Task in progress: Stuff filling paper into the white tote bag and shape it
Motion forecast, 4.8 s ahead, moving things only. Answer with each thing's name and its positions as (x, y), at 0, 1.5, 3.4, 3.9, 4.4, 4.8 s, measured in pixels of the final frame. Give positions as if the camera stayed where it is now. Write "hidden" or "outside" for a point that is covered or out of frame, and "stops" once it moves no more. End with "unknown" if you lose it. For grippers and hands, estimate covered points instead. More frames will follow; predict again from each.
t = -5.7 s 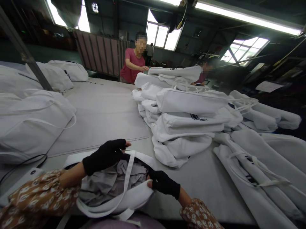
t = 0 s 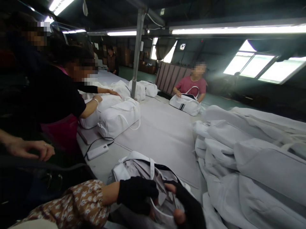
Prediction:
white tote bag with green and navy stripe: (152, 190) hidden (150, 182) (156, 206) (158, 221) outside

